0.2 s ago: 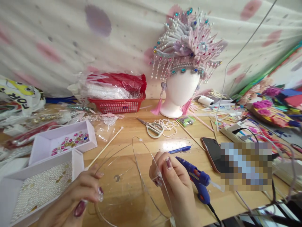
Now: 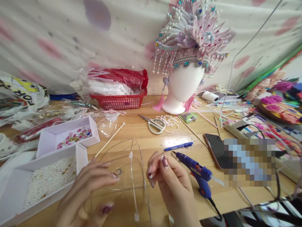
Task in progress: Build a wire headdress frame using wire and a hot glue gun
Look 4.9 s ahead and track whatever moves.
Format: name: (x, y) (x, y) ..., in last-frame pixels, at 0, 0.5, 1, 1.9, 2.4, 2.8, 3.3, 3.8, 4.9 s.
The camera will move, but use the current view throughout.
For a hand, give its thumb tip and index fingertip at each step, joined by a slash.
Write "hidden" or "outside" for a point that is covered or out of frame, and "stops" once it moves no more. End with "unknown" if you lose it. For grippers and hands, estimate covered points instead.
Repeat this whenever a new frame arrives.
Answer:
dome-shaped wire headdress frame: (125, 180) (121, 173) (124, 178) (128, 177) (136, 161) (136, 156) (128, 160) (127, 150) (140, 150)
left hand: (106, 195)/(112, 182) (113, 183)/(120, 182) (118, 185)/(124, 188) (119, 193)/(123, 202) (115, 200)/(127, 197) (117, 207)/(129, 202) (114, 202)/(118, 207) (115, 189)/(117, 199) (128, 190)/(131, 190)
right hand: (163, 157)/(151, 173) (151, 196)/(141, 200) (141, 184)/(144, 213) (145, 203)/(144, 214) (138, 214)/(125, 223) (139, 211)/(126, 216) (137, 205)/(126, 203) (152, 213)/(148, 211) (138, 188)/(131, 201)

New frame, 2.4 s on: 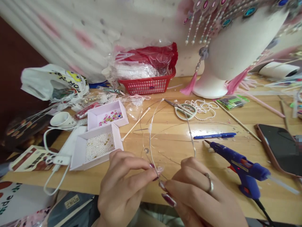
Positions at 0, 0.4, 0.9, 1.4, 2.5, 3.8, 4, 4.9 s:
dome-shaped wire headdress frame: (168, 144) (168, 138) (157, 142) (155, 133) (167, 135) (164, 141) (164, 140) (172, 152)
single curved wire strand: hidden hidden hidden hidden hidden (115, 138) (115, 137) (143, 134)
left hand: (148, 173)/(161, 174) (150, 179)/(164, 178) (146, 174)/(149, 179) (145, 164)/(147, 173) (156, 168)/(159, 169) (172, 166)/(158, 153) (173, 167)/(158, 153) (144, 140)/(146, 138)
right hand: (172, 191)/(161, 195) (174, 188)/(161, 189) (168, 182)/(157, 178) (181, 193)/(178, 190) (167, 168)/(159, 177) (170, 173)/(168, 186) (171, 173)/(169, 186) (181, 184)/(183, 195)

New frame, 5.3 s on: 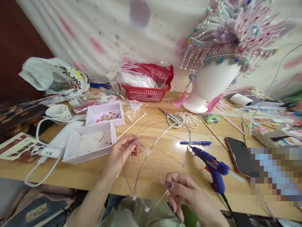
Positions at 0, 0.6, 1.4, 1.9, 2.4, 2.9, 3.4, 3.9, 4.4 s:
dome-shaped wire headdress frame: (158, 158) (193, 169) (189, 136) (171, 120) (142, 138) (148, 148) (145, 144) (144, 146) (143, 143)
single curved wire strand: (131, 151) (142, 152) (154, 149) (133, 160) (102, 175) (154, 118) (146, 121) (148, 125) (147, 120)
left hand: (139, 142)/(139, 138) (157, 141)/(162, 136) (160, 139)/(157, 147) (115, 136)/(121, 139) (76, 141)/(66, 134) (153, 113)/(163, 112) (143, 116)/(148, 109) (146, 122)/(147, 121) (147, 118)/(145, 120)
right hand: (165, 181)/(167, 192) (167, 178)/(175, 192) (179, 159)/(173, 142) (168, 126)/(167, 138) (158, 150)/(155, 163) (160, 156)/(158, 163) (162, 156)/(160, 164) (162, 155)/(160, 159) (162, 151)/(160, 155)

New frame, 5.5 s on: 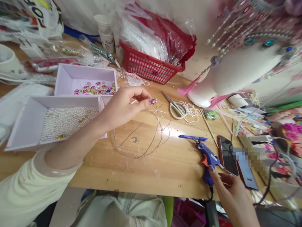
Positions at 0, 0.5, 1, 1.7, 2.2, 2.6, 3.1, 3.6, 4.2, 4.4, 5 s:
blue hot glue gun: hidden (205, 158) (235, 160) (203, 143) (194, 140) (193, 143) (192, 142) (190, 139) (183, 135) (182, 133) (181, 132)
left hand: (155, 101)/(153, 105) (154, 99)/(152, 103) (154, 100)/(152, 103) (150, 100)/(149, 101) (148, 100)/(147, 101) (149, 101)/(149, 100) (148, 101)/(149, 101) (151, 100)/(151, 102) stops

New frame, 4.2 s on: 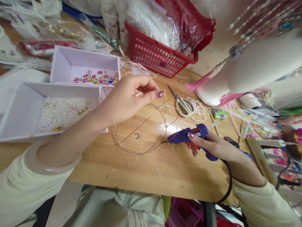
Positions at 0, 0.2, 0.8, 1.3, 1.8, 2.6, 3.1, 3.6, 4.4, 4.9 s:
blue hot glue gun: (191, 136) (191, 133) (189, 132) (190, 132) (192, 136) (229, 171) (219, 171) (203, 155) stops
single curved wire strand: (165, 104) (165, 104) (165, 105) (165, 105) (165, 104) (165, 105) (165, 106) (165, 106) (168, 107) (170, 109)
right hand: (186, 137)/(190, 148) (185, 135)/(191, 147) (184, 135)/(190, 145) (186, 136)/(191, 145) (186, 139)/(191, 150) (213, 171)/(210, 162) (209, 174)/(213, 165) (193, 166)/(201, 155) (172, 145)/(167, 145) (172, 146)/(167, 143)

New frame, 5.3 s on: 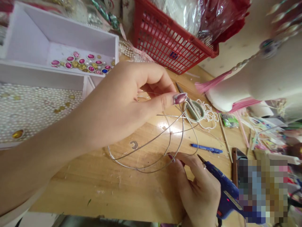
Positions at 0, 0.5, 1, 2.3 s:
right hand: (177, 160)/(171, 157) (177, 160)/(171, 159) (176, 159)/(170, 157) (180, 164)/(178, 163)

